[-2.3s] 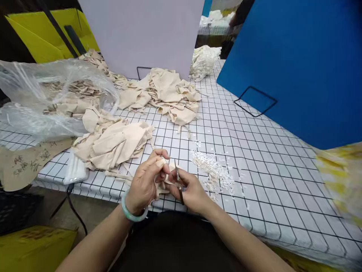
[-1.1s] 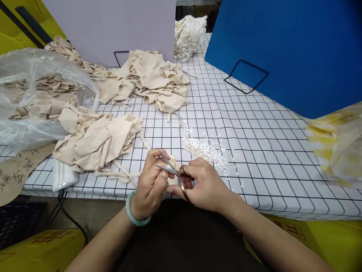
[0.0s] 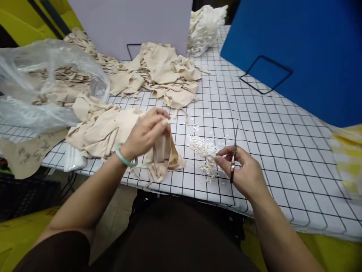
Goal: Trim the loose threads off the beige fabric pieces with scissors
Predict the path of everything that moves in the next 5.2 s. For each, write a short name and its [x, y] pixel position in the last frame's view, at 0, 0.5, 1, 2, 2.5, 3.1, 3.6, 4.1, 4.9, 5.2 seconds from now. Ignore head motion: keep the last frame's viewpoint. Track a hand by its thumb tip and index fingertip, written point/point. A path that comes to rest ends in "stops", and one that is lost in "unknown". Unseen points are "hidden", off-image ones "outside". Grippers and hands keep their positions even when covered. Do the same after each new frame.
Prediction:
metal scissors: [234, 153] [199, 150] [168, 155] [180, 167] [180, 167] [193, 169] [223, 157] [186, 110] [153, 126] [191, 172]
beige fabric piece: [163, 151] [164, 145] [157, 138] [163, 150] [164, 150] [159, 150] [164, 163] [168, 134] [175, 64] [175, 64]
beige fabric piece: hidden hidden hidden hidden hidden hidden hidden hidden [126, 122] [134, 130]
left hand: [168, 119]/[170, 131] [139, 148]/[140, 145] [154, 151]/[153, 160] [165, 157]/[169, 169] [167, 160]/[172, 169] [183, 160]/[189, 171] [149, 158]/[152, 157] [156, 116]/[157, 117] [125, 138]/[129, 139] [146, 144]/[148, 144]
right hand: [212, 155]/[219, 156] [180, 155]/[191, 152] [155, 162]/[160, 151] [168, 178]/[188, 182] [166, 177]/[188, 182] [181, 173]/[204, 185] [201, 167]/[211, 158] [173, 117]/[175, 117] [151, 133]/[154, 131] [171, 194]/[185, 185]

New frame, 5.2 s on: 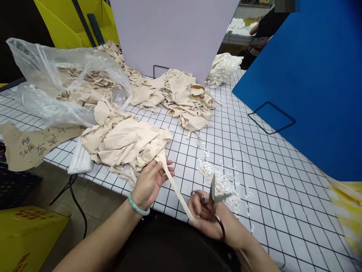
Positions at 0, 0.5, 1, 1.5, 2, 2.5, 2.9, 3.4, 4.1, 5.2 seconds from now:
metal scissors: [212, 202] [190, 162] [173, 177] [193, 193] [194, 194] [204, 196] [239, 197] [189, 186] [214, 190] [214, 164]
beige fabric piece: [156, 145] [170, 174] [167, 178] [180, 184] [179, 181] [174, 178] [181, 175] [171, 187] [182, 195] [178, 186]
left hand: [166, 162]/[166, 162] [169, 184]/[169, 192] [166, 172]/[172, 182] [183, 181]/[186, 193] [186, 185]/[191, 193] [199, 184]/[202, 196] [212, 184]/[209, 193] [152, 183]/[158, 180] [145, 174]/[144, 173] [167, 164]/[174, 158]
right hand: [192, 225]/[204, 216] [173, 169]/[179, 164] [157, 190]/[165, 186] [181, 207]/[198, 208] [183, 207]/[201, 211] [193, 203]/[212, 214] [224, 195]/[225, 199] [184, 193]/[186, 191] [197, 189]/[202, 190] [184, 171]/[193, 169]

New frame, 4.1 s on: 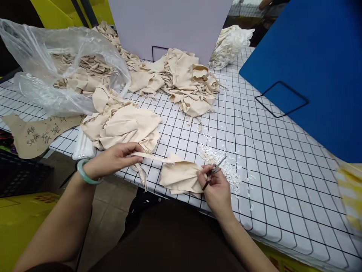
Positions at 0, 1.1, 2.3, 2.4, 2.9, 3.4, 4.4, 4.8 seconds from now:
metal scissors: [213, 172] [213, 142] [182, 142] [184, 139] [172, 150] [204, 142] [203, 184] [206, 186]
beige fabric piece: [181, 175] [177, 166] [171, 174] [172, 175] [173, 177] [173, 166] [207, 190] [216, 186]
left hand: [144, 157]/[144, 156] [167, 148]/[173, 142] [149, 168]/[149, 162] [154, 173]/[154, 166] [159, 157]/[158, 163] [169, 163]/[173, 165] [203, 186]/[204, 195] [207, 189]/[203, 200]
right hand: [197, 171]/[202, 172] [182, 151]/[191, 150] [168, 148]/[172, 147] [168, 147]/[174, 144] [168, 157]/[167, 154] [178, 147]/[184, 147] [189, 208]/[202, 201] [193, 209]/[205, 200]

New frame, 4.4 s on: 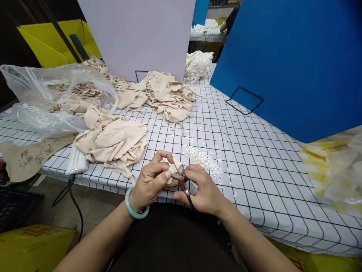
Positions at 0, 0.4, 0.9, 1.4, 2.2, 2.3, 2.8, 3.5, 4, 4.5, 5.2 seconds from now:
metal scissors: [181, 175] [185, 176] [184, 182] [193, 182] [224, 178] [212, 173] [172, 120] [144, 141] [180, 140] [162, 159] [197, 133]
beige fabric piece: [172, 170] [179, 169] [180, 169] [171, 163] [179, 171] [171, 170] [163, 121] hidden hidden hidden hidden
beige fabric piece: hidden hidden hidden hidden hidden hidden hidden [134, 148] [156, 156] [152, 151] [165, 146]
left hand: [173, 171]/[177, 180] [178, 174]/[178, 185] [176, 180]/[182, 188] [189, 176]/[193, 185] [183, 159]/[181, 170] [163, 154]/[162, 163] [164, 115]/[161, 120] [138, 157]/[138, 157] [133, 157]/[137, 149] [145, 155]/[149, 155] [139, 165]/[136, 169]
right hand: [169, 195]/[184, 190] [172, 196]/[186, 190] [171, 202]/[192, 195] [180, 192]/[198, 195] [206, 180]/[212, 176] [195, 178]/[201, 172] [165, 125]/[165, 120] [143, 150]/[142, 143] [174, 150]/[178, 144] [163, 165]/[164, 158] [180, 141]/[188, 137]

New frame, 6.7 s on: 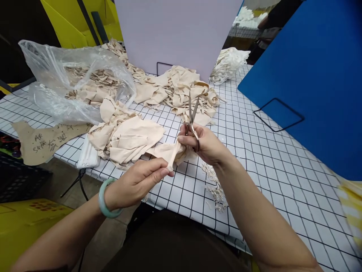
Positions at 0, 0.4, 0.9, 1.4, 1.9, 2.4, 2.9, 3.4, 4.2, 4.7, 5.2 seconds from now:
metal scissors: [191, 123] [192, 158] [212, 184] [214, 186] [221, 190] [246, 196] [209, 181] [202, 144] [211, 182] [212, 183] [217, 186]
beige fabric piece: [170, 153] [177, 181] [177, 160] [179, 161] [186, 163] [192, 166] [188, 181] [185, 170] [194, 164] [197, 166] [200, 167]
left hand: [168, 169]/[172, 179] [184, 152]/[190, 168] [202, 169]/[206, 183] [207, 175]/[209, 187] [218, 178]/[220, 191] [229, 186]/[228, 196] [168, 163]/[171, 165] [167, 171]/[164, 182] [202, 169]/[208, 179] [206, 174]/[213, 182] [212, 177]/[218, 188]
right hand: [177, 139]/[183, 134] [178, 167]/[183, 165] [197, 193]/[214, 198] [201, 192]/[220, 203] [208, 193]/[227, 208] [229, 192]/[239, 197] [194, 184]/[201, 178] [186, 155]/[191, 148] [198, 190]/[212, 192] [200, 190]/[214, 195] [205, 189]/[224, 203]

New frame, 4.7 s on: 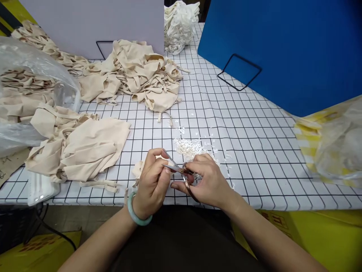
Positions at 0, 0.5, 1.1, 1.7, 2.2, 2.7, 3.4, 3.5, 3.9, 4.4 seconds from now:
metal scissors: [182, 171] [187, 172] [228, 161] [159, 89] [118, 129] [167, 151] [140, 153] [150, 135] [139, 125] [162, 146]
beige fabric piece: [143, 169] [148, 169] [163, 178] [131, 108] hidden hidden hidden hidden hidden hidden
beige fabric piece: [97, 145] [97, 145] [97, 145] [97, 145] [95, 148] [130, 148] [130, 152] [128, 155] [120, 163] [126, 158]
left hand: [167, 167]/[178, 173] [175, 168]/[183, 178] [151, 160]/[152, 164] [137, 101]/[140, 101] [134, 165]/[140, 165] [94, 172]/[101, 176] [113, 145]/[117, 151] [109, 150]/[111, 156] [90, 180]/[97, 188] [128, 169]/[143, 179]
right hand: [169, 184]/[187, 182] [175, 181]/[197, 186] [201, 170]/[214, 155] [142, 106]/[146, 98] [122, 137]/[123, 128] [162, 157]/[167, 155] [133, 159]/[140, 151] [132, 151]/[140, 145] [127, 142]/[135, 136] [135, 165]/[143, 162]

